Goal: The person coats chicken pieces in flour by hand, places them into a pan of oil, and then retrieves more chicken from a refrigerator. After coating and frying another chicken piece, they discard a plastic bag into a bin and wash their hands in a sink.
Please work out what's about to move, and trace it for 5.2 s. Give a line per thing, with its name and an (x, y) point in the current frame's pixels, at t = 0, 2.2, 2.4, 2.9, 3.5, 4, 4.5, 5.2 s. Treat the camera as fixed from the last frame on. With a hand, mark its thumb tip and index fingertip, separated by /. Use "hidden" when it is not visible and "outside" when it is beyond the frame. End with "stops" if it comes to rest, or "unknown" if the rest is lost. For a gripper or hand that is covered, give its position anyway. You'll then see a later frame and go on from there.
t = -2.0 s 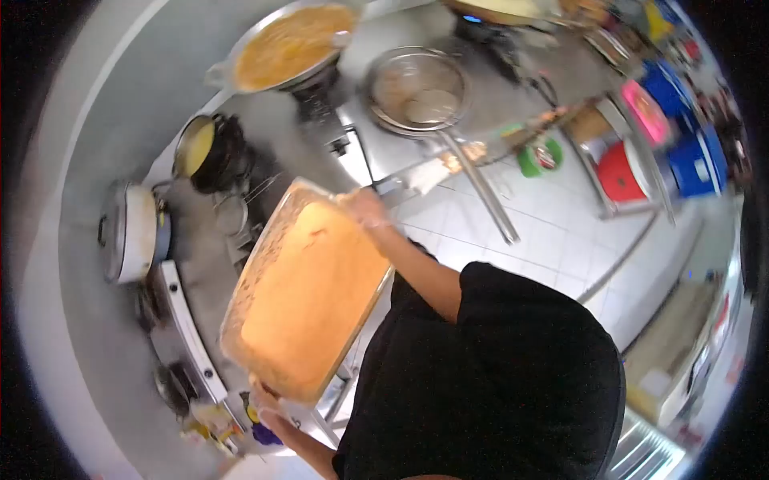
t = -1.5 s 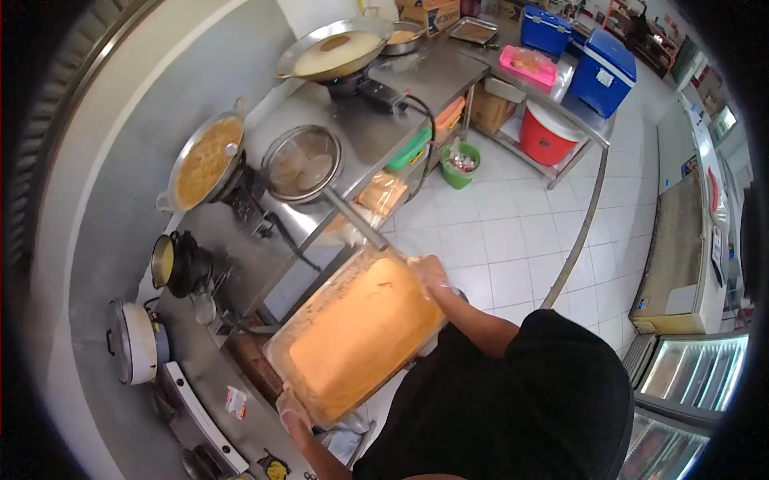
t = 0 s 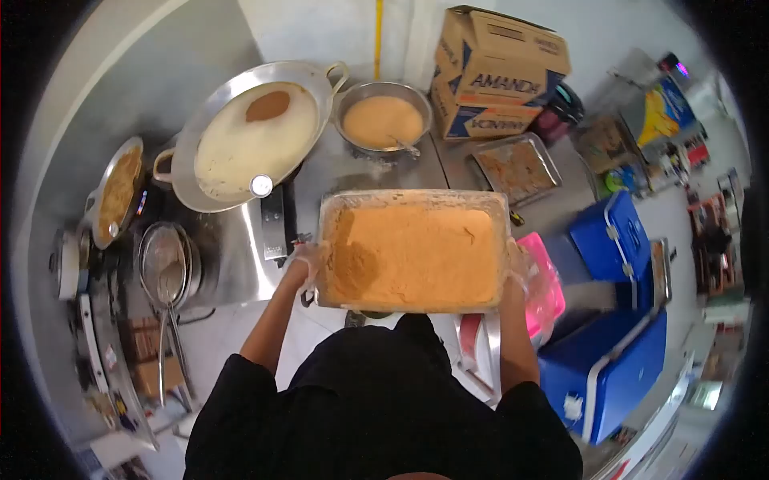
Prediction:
left hand: (326, 250)/(321, 251) outside outside outside outside outside outside outside
right hand: (514, 239)/(508, 243) outside outside unknown

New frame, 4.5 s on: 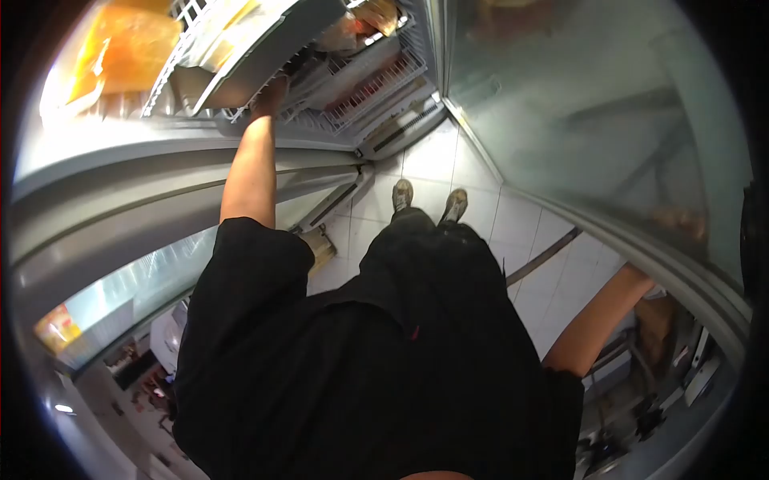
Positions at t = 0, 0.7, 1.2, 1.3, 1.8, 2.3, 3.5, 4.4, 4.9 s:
glass refrigerator door: (601, 126) (576, 152) (580, 147) stops
metal tray of raw chicken: (340, 36) (340, 36) (353, 32) (350, 32) (339, 19) (336, 25) (394, 73) (437, 126) (392, 130)
clear plastic bag of marinated chicken: (376, 17) (376, 17) (376, 17) (376, 17) hidden hidden (384, 99) (415, 158) (508, 75)
left hand: (279, 67)/(276, 62) (283, 65)/(274, 59) (346, 41)/(356, 46) (338, 31)/(345, 33) (313, 32)/(318, 33) (301, 39)/(311, 36) (361, 119)/(362, 118) (380, 158)/(383, 147) (351, 167)/(356, 163)
right hand: (690, 222)/(680, 212) (684, 266)/(682, 249) (601, 260)/(596, 249) (581, 236)/(573, 229) (426, 86)/(421, 100) (411, 59)/(404, 65) (432, 111)/(424, 113) (442, 151)/(445, 136) (528, 78)/(538, 65)

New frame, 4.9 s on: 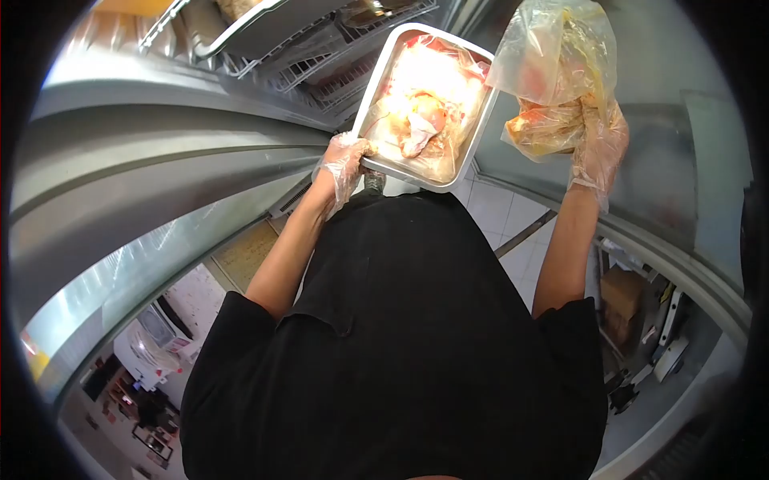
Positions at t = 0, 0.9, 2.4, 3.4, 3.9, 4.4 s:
glass refrigerator door: (643, 150) (643, 150) (643, 150) (490, 460) outside hidden
metal tray of raw chicken: (427, 108) (336, 144) (359, 25) hidden hidden hidden
clear plastic bag of marinated chicken: (555, 78) (380, 7) hidden hidden hidden hidden
chicken drumstick: (423, 122) (338, 160) (484, 276) (445, 444) (420, 466) outside
left hand: (372, 142)/(375, 139) (312, 196)/(314, 192) (350, 36)/(337, 17) (449, 275)/(446, 279) (431, 314)/(434, 309) (479, 427)/(479, 424)
right hand: (584, 87)/(587, 78) outside (490, 284)/(503, 261) (445, 450)/(453, 442) (420, 467)/(424, 463) outside

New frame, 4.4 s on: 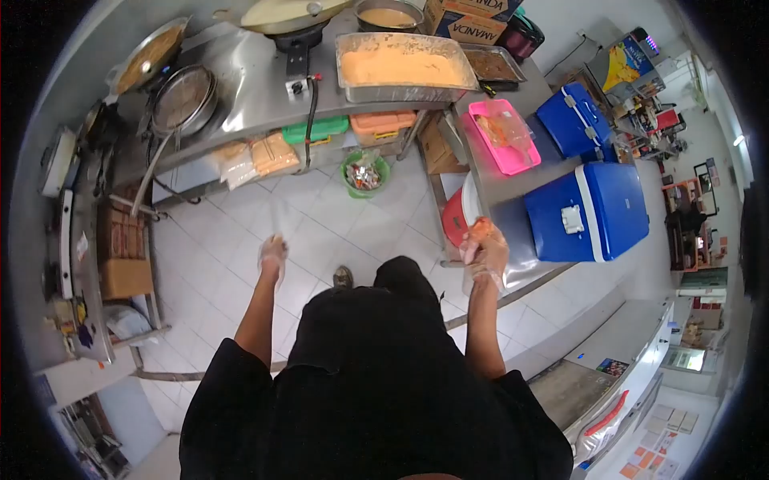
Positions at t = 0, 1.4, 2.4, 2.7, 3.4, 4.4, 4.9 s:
chicken drumstick: (478, 236) (369, 66) (376, 80) (386, 67) (400, 67) (388, 74) (396, 79)
left hand: (282, 238)/(283, 237) (381, 81)/(379, 80) (370, 64)/(358, 64) stops
right hand: (479, 231)/(479, 217) (392, 84)/(387, 81) (372, 75)/(372, 72) (385, 59)/(386, 62) (398, 58)/(396, 51) (384, 70)/(381, 67) (398, 74)/(390, 71)

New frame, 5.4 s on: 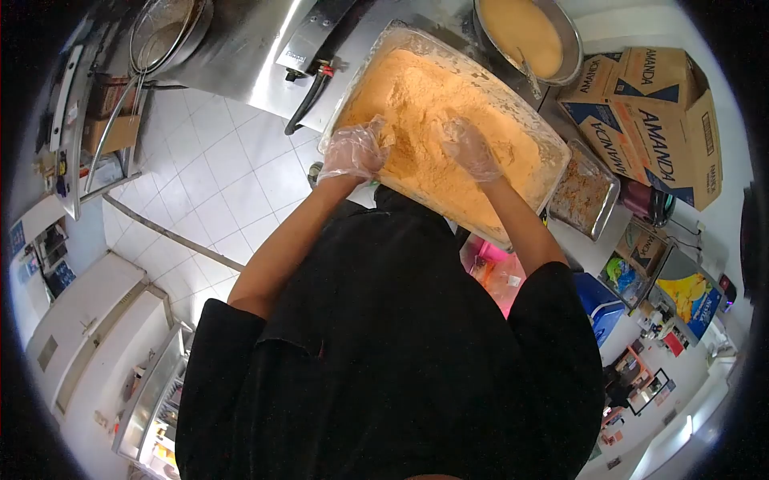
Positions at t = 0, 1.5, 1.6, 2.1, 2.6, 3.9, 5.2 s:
chicken drumstick: (452, 134) (440, 149) (435, 135) (433, 122) (426, 122) (461, 126) hidden
right hand: (444, 133)/(448, 124) (445, 150)/(439, 141) (440, 143)/(433, 136) (423, 162)/(420, 149) (422, 132)/(421, 111) (451, 132)/(454, 119) (546, 57)/(545, 66)

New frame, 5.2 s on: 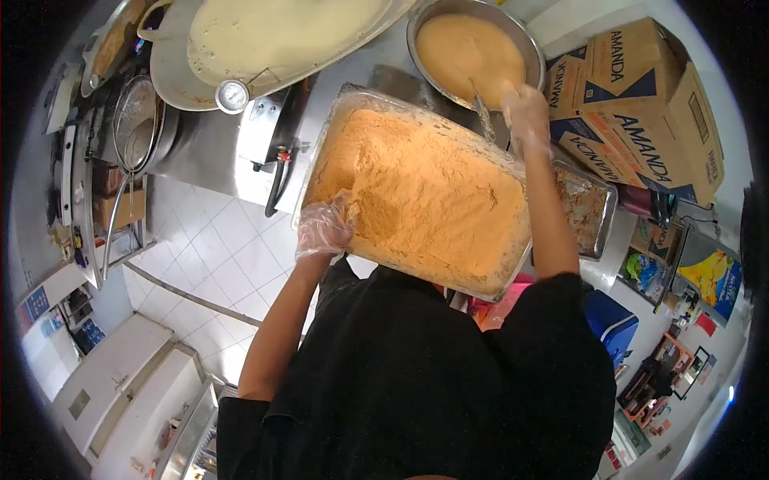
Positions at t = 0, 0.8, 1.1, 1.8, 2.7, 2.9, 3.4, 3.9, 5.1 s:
chicken drumstick: hidden (508, 50) (511, 46) (418, 165) (386, 181) (386, 181) (397, 187) (371, 160) hidden
metal mesh skimmer: (481, 108) (502, 85) (504, 86) (464, 223) (473, 140) stops
right hand: (500, 83)/(504, 91) (494, 124)/(493, 130) (498, 132)/(495, 137) (463, 284)/(471, 272) (459, 174)/(461, 158) (404, 216)/(425, 193) (383, 186)/(396, 175) (358, 167)/(355, 153) (367, 191)/(376, 180)

